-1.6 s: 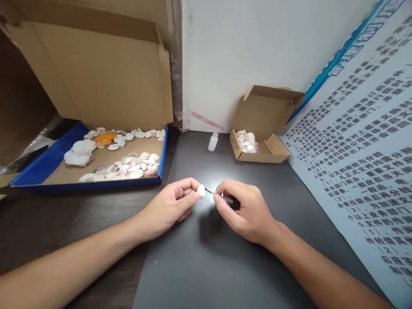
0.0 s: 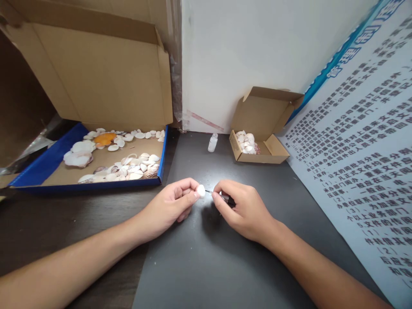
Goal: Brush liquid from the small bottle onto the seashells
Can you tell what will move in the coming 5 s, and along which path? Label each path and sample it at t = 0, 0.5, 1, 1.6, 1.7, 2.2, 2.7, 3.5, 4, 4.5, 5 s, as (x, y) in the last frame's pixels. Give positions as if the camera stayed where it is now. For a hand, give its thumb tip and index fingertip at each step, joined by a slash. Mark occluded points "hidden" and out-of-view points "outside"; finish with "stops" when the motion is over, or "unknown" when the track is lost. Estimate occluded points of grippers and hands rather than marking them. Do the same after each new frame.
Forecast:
small white seashell: (200, 191) (200, 192) (198, 192) (198, 191) (198, 191) (199, 191) (199, 192) (200, 194) (204, 203) stops
small black-handled brush: (220, 196) (222, 196) (220, 198) (220, 201) (220, 201) (222, 199) (229, 198) (227, 198) (223, 202) (223, 199) (221, 202)
left hand: (205, 190)/(201, 198) (204, 191)/(199, 200) (202, 189)/(196, 200) (201, 190)/(195, 200) (201, 190)/(195, 199) (202, 190)/(195, 199) (203, 191)/(195, 200) (204, 194)/(196, 203) (209, 205)/(201, 212) stops
right hand: (216, 197)/(218, 204) (218, 197)/(219, 204) (221, 200)/(218, 205) (219, 204)/(219, 209) (218, 203)/(219, 210) (225, 202)/(226, 209) (232, 200)/(239, 210) (230, 200)/(236, 211) (226, 204)/(230, 214) stops

